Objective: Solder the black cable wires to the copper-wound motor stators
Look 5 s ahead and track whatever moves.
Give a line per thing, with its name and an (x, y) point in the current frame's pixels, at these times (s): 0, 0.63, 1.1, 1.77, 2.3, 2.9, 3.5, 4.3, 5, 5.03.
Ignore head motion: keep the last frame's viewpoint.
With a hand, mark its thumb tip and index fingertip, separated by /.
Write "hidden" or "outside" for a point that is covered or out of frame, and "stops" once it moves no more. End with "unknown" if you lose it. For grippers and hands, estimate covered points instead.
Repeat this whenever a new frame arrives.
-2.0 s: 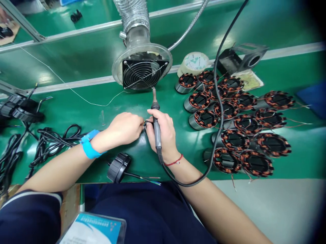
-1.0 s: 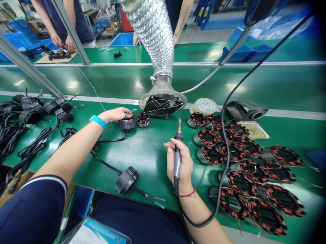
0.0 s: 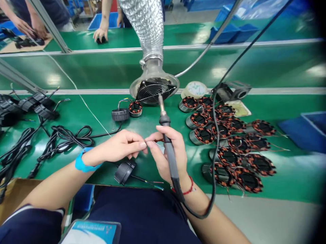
soldering iron: (169, 146) (227, 178) (170, 145) (167, 140) (170, 138) (175, 137) (184, 143) (176, 137) stops
copper-wound stator: (219, 174) (215, 169) (158, 140) (157, 138) (160, 135) (165, 132) (167, 130) (164, 128) stops
black motor cap with cable: (125, 171) (125, 171) (125, 171) (125, 171) (125, 171) (125, 171) (133, 147) (132, 149) (133, 152) (133, 152)
thin silver solder wire: (81, 98) (97, 111) (88, 96) (106, 90) (104, 94) (106, 93) (102, 91) (106, 91) (107, 90) (109, 90)
left hand: (148, 146)/(143, 155) (138, 137)/(138, 140) (147, 131)/(144, 137) (159, 127)/(148, 134) (156, 131)/(150, 136) (156, 147)/(152, 151) (147, 140)/(141, 143) (149, 126)/(144, 136) (155, 134)/(152, 141) (155, 135)/(153, 142)
right hand: (149, 143)/(155, 128) (213, 172)/(214, 165) (164, 150)/(160, 136) (154, 146)/(158, 131) (155, 141)/(161, 127) (161, 140)/(168, 123) (168, 141)/(172, 127) (157, 138)/(168, 123) (159, 137)/(167, 126) (159, 137)/(166, 126)

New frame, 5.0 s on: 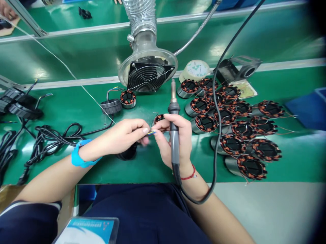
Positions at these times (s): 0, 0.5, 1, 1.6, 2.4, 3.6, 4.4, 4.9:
soldering iron: (175, 132) (175, 130) (198, 145) (193, 147) (192, 147) (162, 126) (170, 126) (165, 126)
black motor cap with cable: (127, 150) (124, 140) stops
thin silver solder wire: (74, 77) (67, 80) (74, 77) (80, 84) (79, 85) (67, 79) (69, 83) (73, 81)
left hand: (150, 130)/(148, 137) (142, 121)/(142, 124) (141, 120)/(142, 124) (141, 120)/(142, 123) (141, 120)/(142, 122) (138, 118)/(139, 118) (147, 124)/(144, 128) (141, 122)/(141, 125)
right hand: (154, 131)/(162, 119) (165, 127)/(171, 111) (177, 134)/(178, 124) (173, 137)/(175, 130) (173, 137)/(174, 130) (150, 127)/(151, 111) (150, 125)/(161, 106) (153, 122)/(154, 107)

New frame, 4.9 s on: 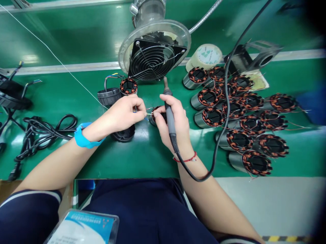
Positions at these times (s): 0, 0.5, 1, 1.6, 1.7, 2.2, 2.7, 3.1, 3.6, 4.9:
soldering iron: (170, 119) (204, 150) (204, 155) (200, 149) (192, 144) (172, 127) (169, 123) (176, 123) (175, 123) (198, 156)
thin silver solder wire: (59, 61) (63, 63) (70, 69) (69, 70) (69, 69) (65, 66) (59, 66) (55, 67) (61, 68) (74, 77)
left hand: (143, 114)/(142, 118) (142, 113)/(141, 118) (142, 113)/(142, 117) (143, 114)/(142, 117) (143, 113)/(142, 117) (143, 112)/(143, 117) (146, 112)/(147, 118) (149, 119)/(153, 122) (146, 115)/(147, 121) (143, 113)/(144, 118)
right hand: (157, 114)/(158, 96) (182, 137)/(184, 124) (180, 142)/(182, 132) (181, 141)/(186, 127) (174, 137)/(183, 123) (158, 123)/(159, 104) (155, 118)/(158, 100) (156, 117)/(164, 99) (162, 123)/(163, 104) (170, 141)/(179, 135)

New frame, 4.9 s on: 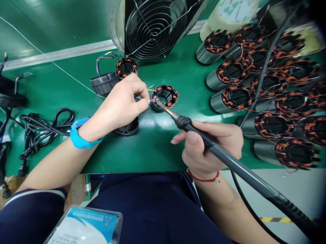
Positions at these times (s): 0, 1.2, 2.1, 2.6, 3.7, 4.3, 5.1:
soldering iron: (219, 151) (218, 153) (189, 116) (185, 109) (217, 152) (212, 138) (186, 122)
thin silver solder wire: (48, 59) (53, 63) (35, 53) (8, 39) (45, 59) (44, 58) (31, 54)
right hand: (179, 133)/(191, 125) (186, 136)/(194, 125) (165, 109)/(170, 82) (165, 104)/(166, 83) (180, 134)/(188, 124) (181, 126)/(195, 106) (165, 115)/(165, 95)

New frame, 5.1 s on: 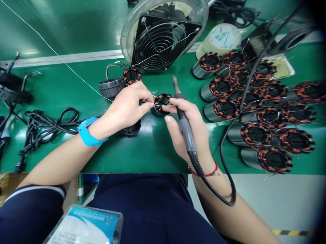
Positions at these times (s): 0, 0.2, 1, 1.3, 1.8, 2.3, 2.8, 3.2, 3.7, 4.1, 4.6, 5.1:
soldering iron: (185, 125) (188, 116) (186, 114) (184, 114) (185, 114) (194, 117) (179, 125) (190, 129) (182, 128) (183, 128) (181, 126) (172, 126)
copper-wound stator: (162, 105) (162, 105) (166, 121) (165, 122) (164, 122) (166, 121) (160, 123) (164, 122) (162, 122) (162, 121) (163, 121) (159, 119)
thin silver solder wire: (60, 58) (52, 52) (44, 34) (49, 30) (42, 30) (40, 26) (39, 44) (63, 57) (53, 57) stops
left hand: (151, 103)/(152, 109) (149, 104)/(151, 105) (153, 110)/(146, 121) (163, 110)/(159, 111) (161, 106)/(153, 111) (158, 101)/(153, 104) (156, 113)/(152, 115) (153, 109)/(153, 107) (152, 118)/(152, 122) (153, 120)/(154, 123) (150, 118)/(152, 121) (152, 122)/(141, 132)
right hand: (166, 119)/(168, 101) (172, 110)/(172, 92) (169, 108)/(171, 92) (168, 109)/(169, 92) (173, 109)/(173, 90) (179, 110)/(183, 89) (164, 118)/(169, 100) (172, 121)/(179, 102) (166, 125)/(169, 106) (167, 124)/(172, 105) (162, 126)/(172, 104) (161, 118)/(159, 103)

